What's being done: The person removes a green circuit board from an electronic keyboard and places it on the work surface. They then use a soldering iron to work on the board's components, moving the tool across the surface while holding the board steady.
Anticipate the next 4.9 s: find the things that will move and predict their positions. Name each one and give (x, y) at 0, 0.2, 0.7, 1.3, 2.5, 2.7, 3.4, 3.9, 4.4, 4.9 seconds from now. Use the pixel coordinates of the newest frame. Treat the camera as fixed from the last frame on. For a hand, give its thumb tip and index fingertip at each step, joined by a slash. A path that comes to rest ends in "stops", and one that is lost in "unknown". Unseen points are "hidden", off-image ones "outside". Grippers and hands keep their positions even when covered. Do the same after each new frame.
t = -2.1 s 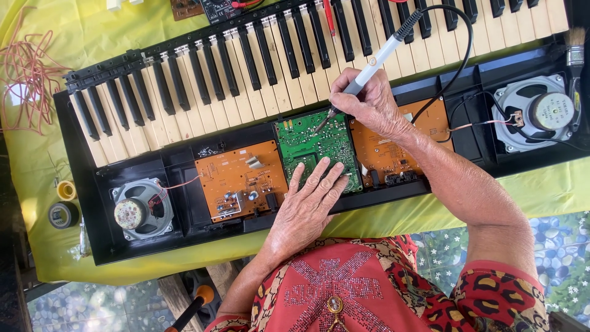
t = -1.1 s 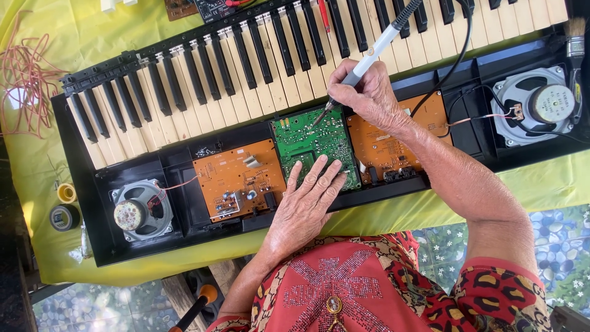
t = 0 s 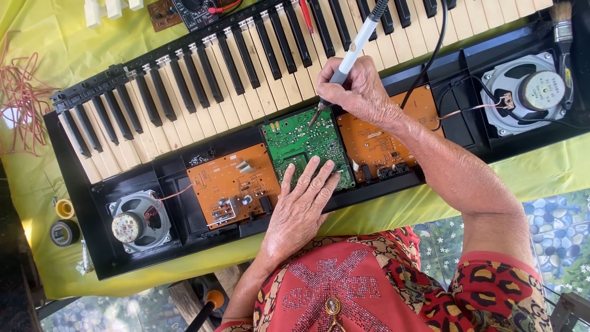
white and gray soldering iron: (346, 66) (347, 66) (346, 65) (349, 61) (354, 55) stops
right hand: (320, 87)/(324, 93) (322, 86)/(325, 92) (321, 88)/(324, 94) (325, 79)/(329, 85) (330, 74)/(334, 80) (328, 75)/(330, 83) (329, 74)/(332, 81) (334, 69)/(338, 76) (334, 70)/(337, 76) (332, 73)/(334, 78)

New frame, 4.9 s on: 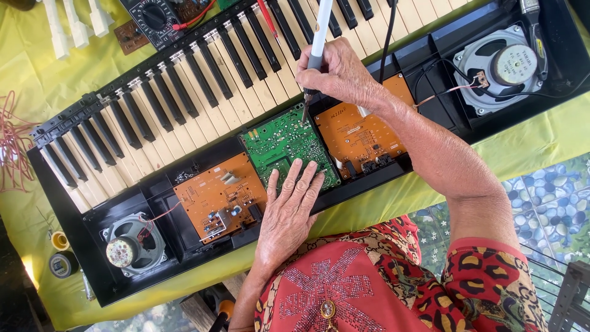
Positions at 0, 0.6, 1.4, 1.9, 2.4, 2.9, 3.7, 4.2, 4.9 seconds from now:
white and gray soldering iron: (316, 53) (322, 45) (318, 51) (311, 63) (309, 64) (306, 66) (303, 71) (304, 83) (316, 125)
right hand: (298, 76)/(302, 80) (304, 70)/(308, 74) (300, 75)/(306, 81) (294, 86)/(298, 90) (289, 87)/(295, 93) (286, 88)/(291, 96) (284, 92)/(290, 100) (286, 103)/(290, 106) (277, 136)/(297, 132)

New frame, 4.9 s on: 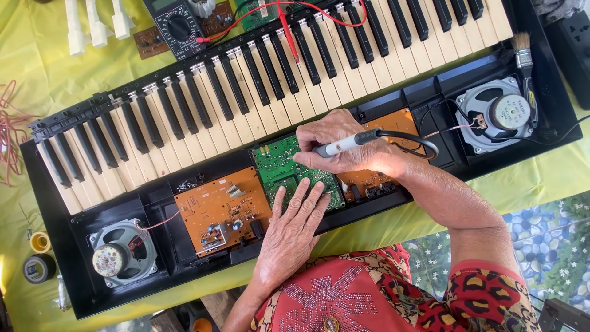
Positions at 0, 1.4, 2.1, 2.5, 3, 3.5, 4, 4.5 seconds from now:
right hand: (295, 155)/(314, 153) (301, 147)/(316, 150) (304, 148)/(318, 150) (303, 149)/(315, 150) (302, 148)/(316, 151) (301, 151)/(315, 152) stops

